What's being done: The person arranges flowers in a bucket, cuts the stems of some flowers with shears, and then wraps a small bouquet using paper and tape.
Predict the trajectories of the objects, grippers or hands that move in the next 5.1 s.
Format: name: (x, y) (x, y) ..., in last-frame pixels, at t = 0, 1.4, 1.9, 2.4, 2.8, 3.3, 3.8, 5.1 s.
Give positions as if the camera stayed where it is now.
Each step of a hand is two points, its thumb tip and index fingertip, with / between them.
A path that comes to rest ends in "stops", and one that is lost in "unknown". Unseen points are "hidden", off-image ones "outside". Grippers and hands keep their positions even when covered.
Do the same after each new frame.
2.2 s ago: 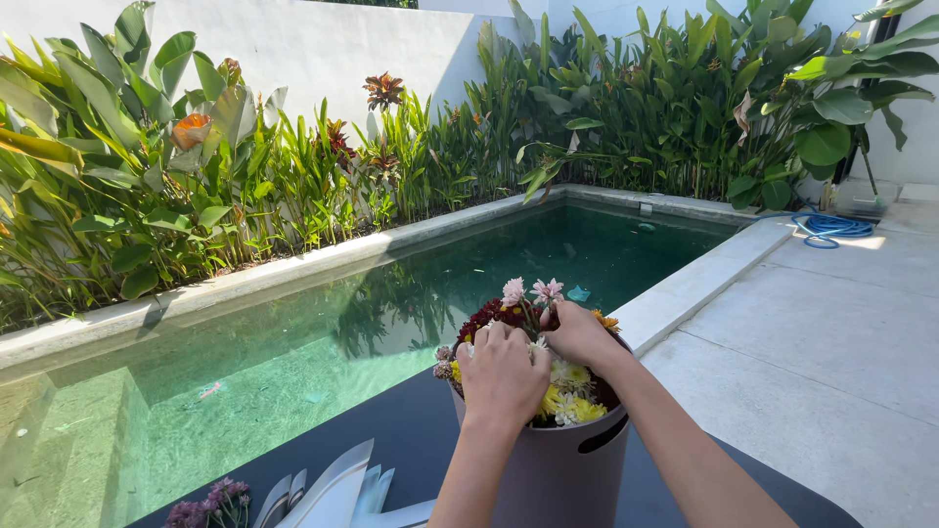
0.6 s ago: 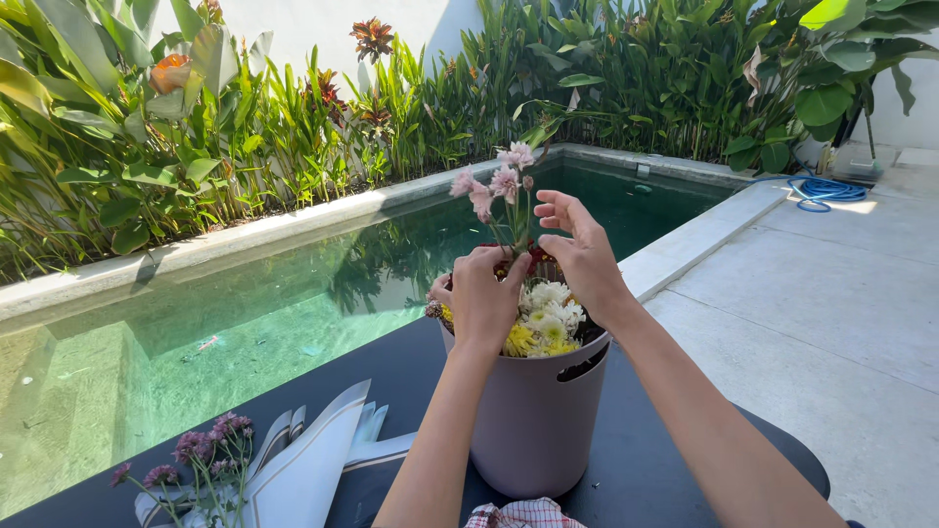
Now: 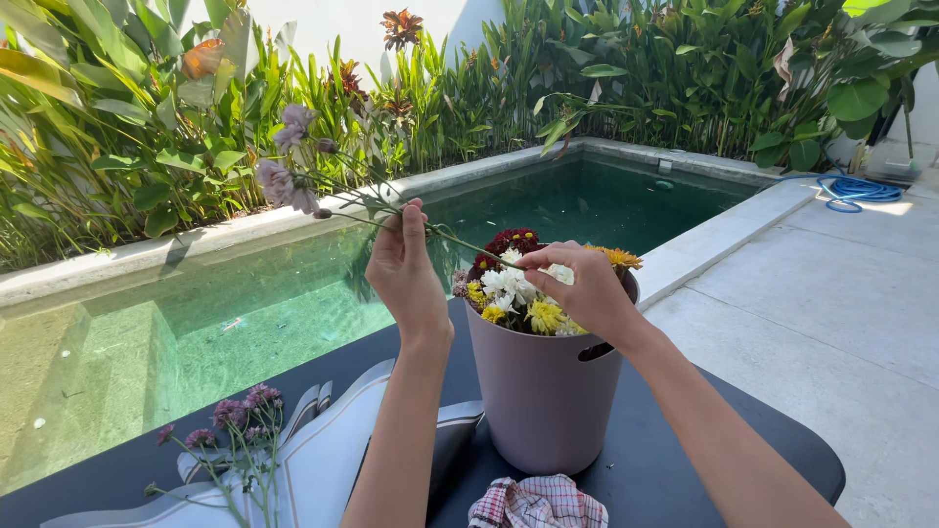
pale pink flower stem: (384, 220) outside outside outside outside outside outside outside
left hand: (409, 210)/(423, 210) outside outside outside outside outside outside outside
right hand: (529, 273)/(519, 265) outside outside outside outside outside outside outside

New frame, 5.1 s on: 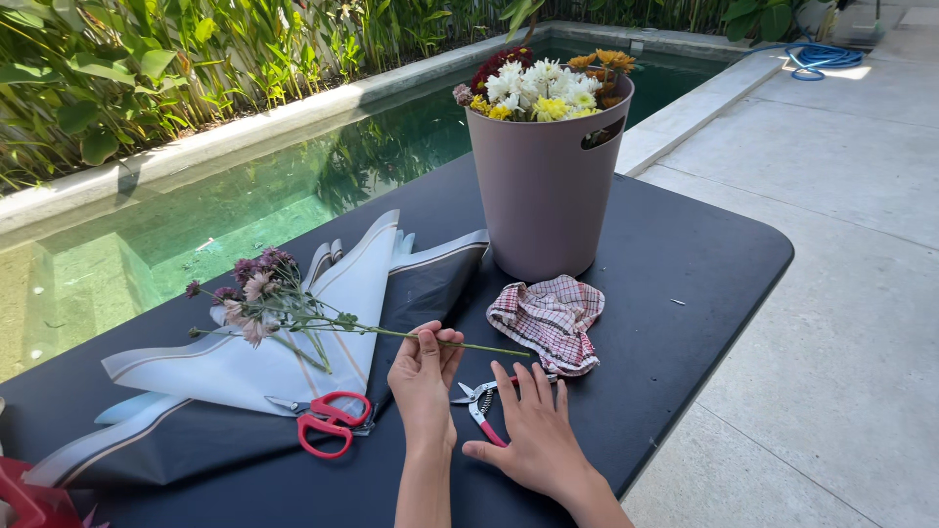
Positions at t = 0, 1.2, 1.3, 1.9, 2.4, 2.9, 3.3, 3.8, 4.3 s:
pale pink flower stem: (359, 327) (626, 323) (628, 325) (635, 335) (573, 306) (345, 315) (340, 311) (373, 299) (419, 271)
red-handled pruning shears: (489, 402) (805, 462) (804, 465) (810, 470) (737, 434) (473, 430) (460, 430) stops
red and white checkered cloth: (547, 320) (547, 320) (547, 320) (547, 320) (547, 320) (547, 320) (540, 310) (510, 349) (485, 377)
left hand: (424, 331)/(440, 325) (686, 340)/(702, 348) (685, 344)/(701, 351) (697, 355)/(712, 364) (641, 330)/(656, 336) (418, 317)/(432, 317) (401, 318)/(417, 320) (426, 318)/(443, 329) (455, 336)/(465, 322)
right hand: (463, 444)/(495, 364) (787, 470)/(771, 463) (785, 475)/(770, 467) (791, 457)/(786, 488) (712, 424)/(738, 419) (447, 448)/(478, 394) (519, 328)/(529, 299) (526, 325)/(513, 322) (487, 368)/(500, 359)

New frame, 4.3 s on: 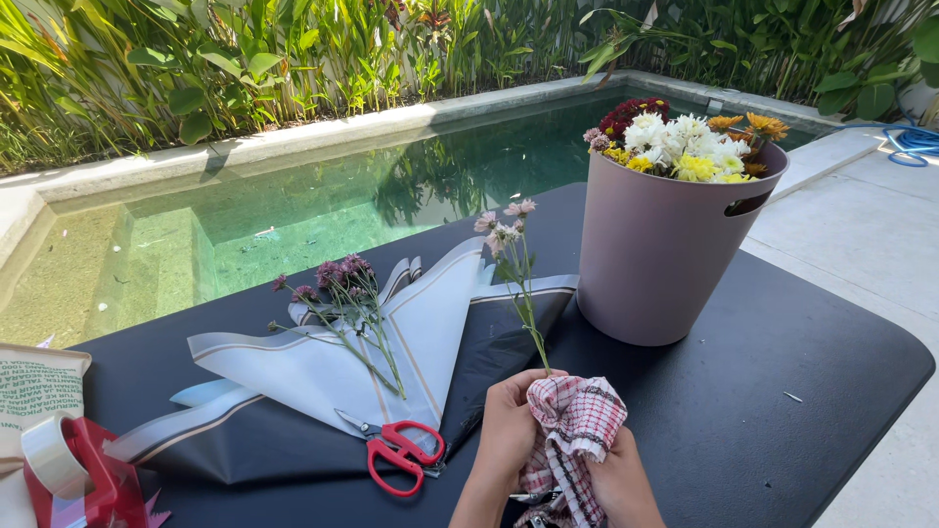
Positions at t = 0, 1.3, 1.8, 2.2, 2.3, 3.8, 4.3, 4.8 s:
pale pink flower stem: (530, 315) (514, 332) (535, 333) (523, 339) (578, 343) (457, 343) (371, 339) (310, 318)
red and white checkered cloth: (572, 440) (596, 467) (606, 461) (617, 455) (625, 451) hidden (587, 403) (568, 367)
left hand: (561, 394)/(573, 380) (526, 362)/(549, 364) (552, 367)/(570, 369) (535, 360)/(555, 360) (585, 391)/(606, 397) (462, 353)/(483, 347) (381, 347)/(403, 341) (319, 359)/(334, 343)
right hand: (577, 431)/(587, 422) (548, 504)/(564, 452) unknown

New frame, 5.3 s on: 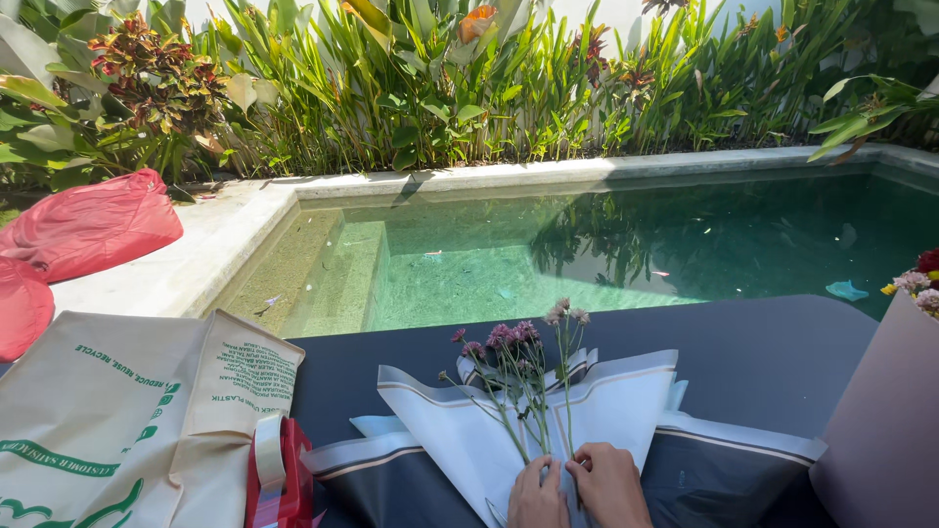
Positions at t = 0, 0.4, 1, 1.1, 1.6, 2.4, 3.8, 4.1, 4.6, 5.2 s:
pale pink flower stem: (565, 384) (559, 403) stops
piece of clear tape: hidden hidden hidden hidden hidden (260, 527) outside outside outside (567, 472)
left hand: (565, 500)/(559, 462) (553, 499)/(553, 466) (557, 502)/(558, 466) (551, 496)/(556, 464) (377, 504)/(385, 475) outside outside outside outside (567, 482)/(572, 466)
right hand: (568, 462)/(573, 475) (565, 468)/(568, 467) (571, 466)/(564, 467) (571, 463)/(564, 464) (429, 500)/(416, 505) (271, 518)/(269, 526) outside outside outside (613, 428)/(608, 422)

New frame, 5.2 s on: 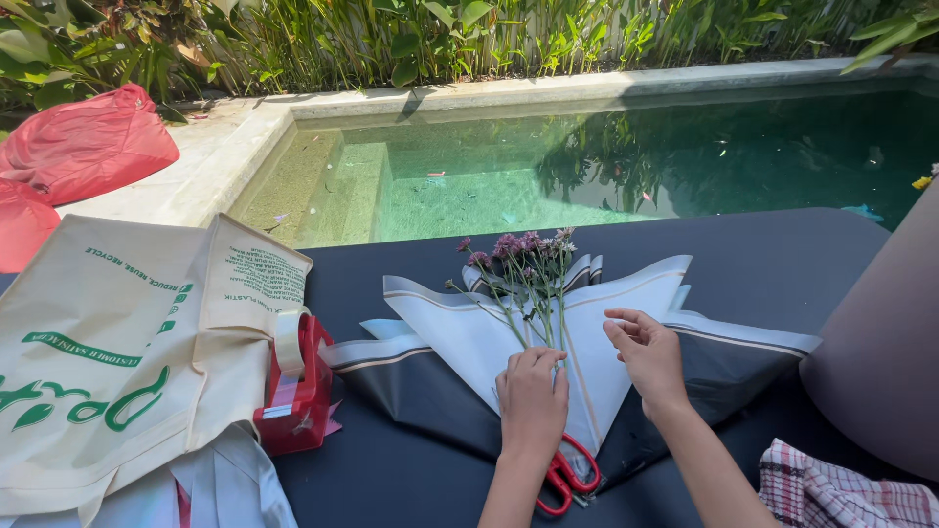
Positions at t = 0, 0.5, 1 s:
right hand: (605, 323)/(601, 318) (574, 352)/(568, 320) (579, 351)/(572, 342)

